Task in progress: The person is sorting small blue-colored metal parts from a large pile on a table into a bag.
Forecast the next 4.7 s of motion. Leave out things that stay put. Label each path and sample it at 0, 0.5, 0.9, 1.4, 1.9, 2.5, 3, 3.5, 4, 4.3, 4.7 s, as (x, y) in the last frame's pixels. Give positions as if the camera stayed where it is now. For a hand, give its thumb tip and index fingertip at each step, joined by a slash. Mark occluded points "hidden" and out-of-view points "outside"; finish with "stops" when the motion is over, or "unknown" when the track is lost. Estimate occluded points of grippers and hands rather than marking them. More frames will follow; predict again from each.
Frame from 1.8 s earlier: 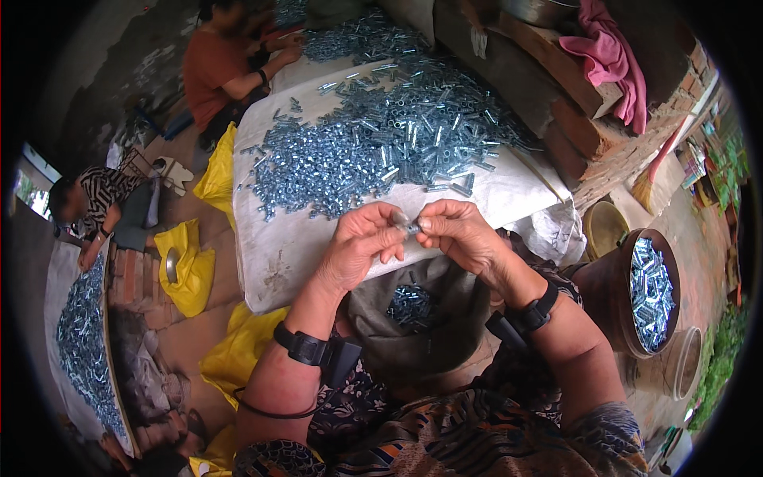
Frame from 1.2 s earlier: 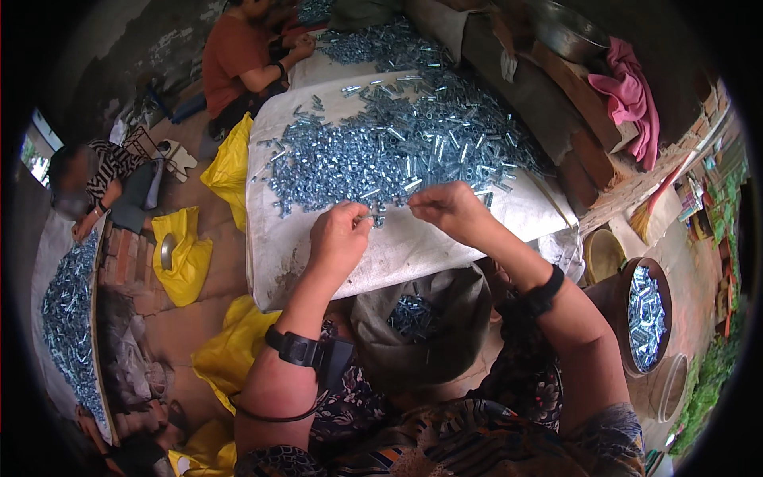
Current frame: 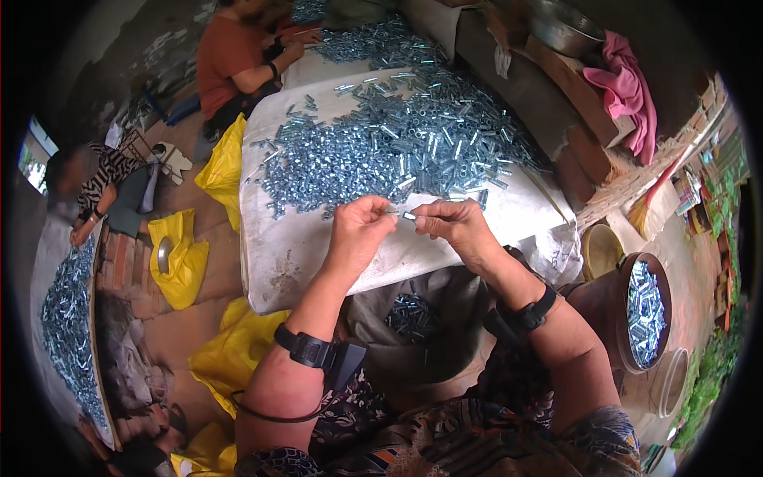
blue metal sleeve: (409, 216) (424, 218) (419, 215) (423, 216) (426, 226) (437, 244) (450, 298) hidden hidden hidden hidden
small metal cone nut: (391, 212) (407, 215) (408, 215) (413, 216) (416, 224) hidden hidden hidden hidden hidden hidden
left hand: (395, 217)/(395, 211) (405, 216)/(405, 211) (407, 216)/(408, 213) (411, 218)/(412, 215) (415, 229)/(415, 228) (429, 250)/(430, 238) (432, 274)/(431, 270) (393, 209)/(389, 202) (392, 208)/(395, 207) (385, 215)/(391, 212) (388, 218)/(391, 216)
right hand: (419, 223)/(414, 217) (425, 230)/(418, 207) (436, 209)/(434, 207) (438, 212)/(438, 211) (443, 221)/(441, 221) (451, 236)/(448, 235) (456, 279)/(451, 279) (430, 204)/(424, 196) (414, 202)/(410, 200) (421, 211)/(413, 204) (428, 227)/(428, 217)

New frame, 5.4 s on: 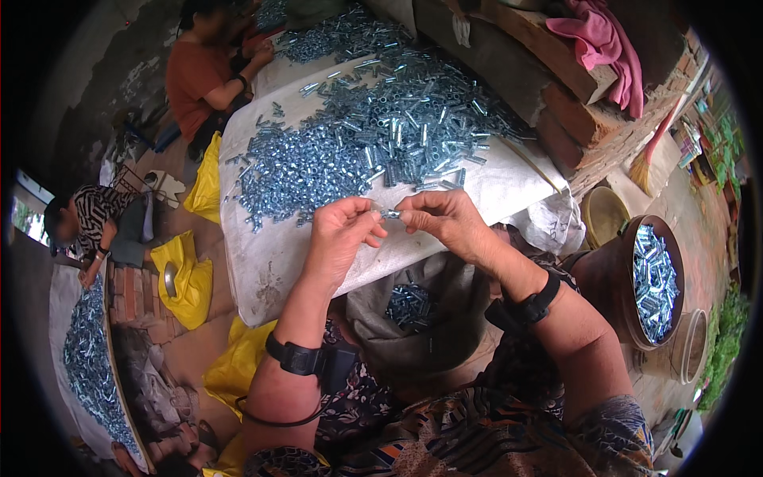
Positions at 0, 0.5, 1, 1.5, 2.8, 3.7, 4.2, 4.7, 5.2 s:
blue metal sleeve: (393, 215) (391, 215) (390, 215) (391, 216) (395, 219) (398, 223) (404, 223) (413, 221) (409, 216)
left hand: (378, 213)/(380, 208) (380, 213)/(383, 212) (378, 212)/(383, 211) (378, 211)/(384, 213) (380, 212)/(385, 212) (389, 220)/(391, 217) (394, 215)/(398, 211) (399, 213)/(403, 208) (396, 212)/(402, 202)
right hand: (405, 215)/(400, 214) (402, 216)/(400, 218) (402, 215)/(401, 214) (404, 217)/(407, 213) (411, 224)/(409, 216) (414, 228)/(412, 220) (422, 225)/(418, 220) (429, 222)/(424, 215) (429, 220)/(422, 213)

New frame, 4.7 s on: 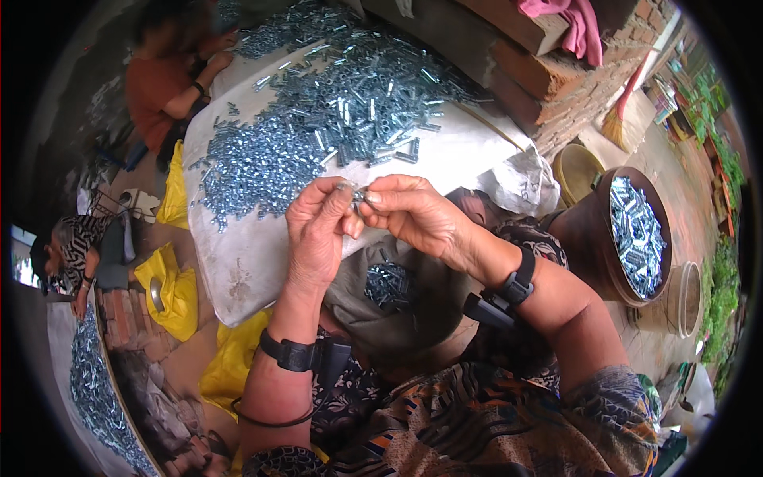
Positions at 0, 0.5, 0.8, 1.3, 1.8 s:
blue metal sleeve: (360, 196) (355, 192) (390, 225) hidden hidden
left hand: (343, 190)/(348, 184) (340, 189)/(346, 179) (374, 215)/(377, 215) (509, 335)/(510, 323) (520, 328)/(517, 320)
right hand: (377, 195)/(371, 188) (375, 192)/(367, 187) (384, 165)/(376, 159) (407, 111)/(401, 115) (396, 115)/(394, 119)

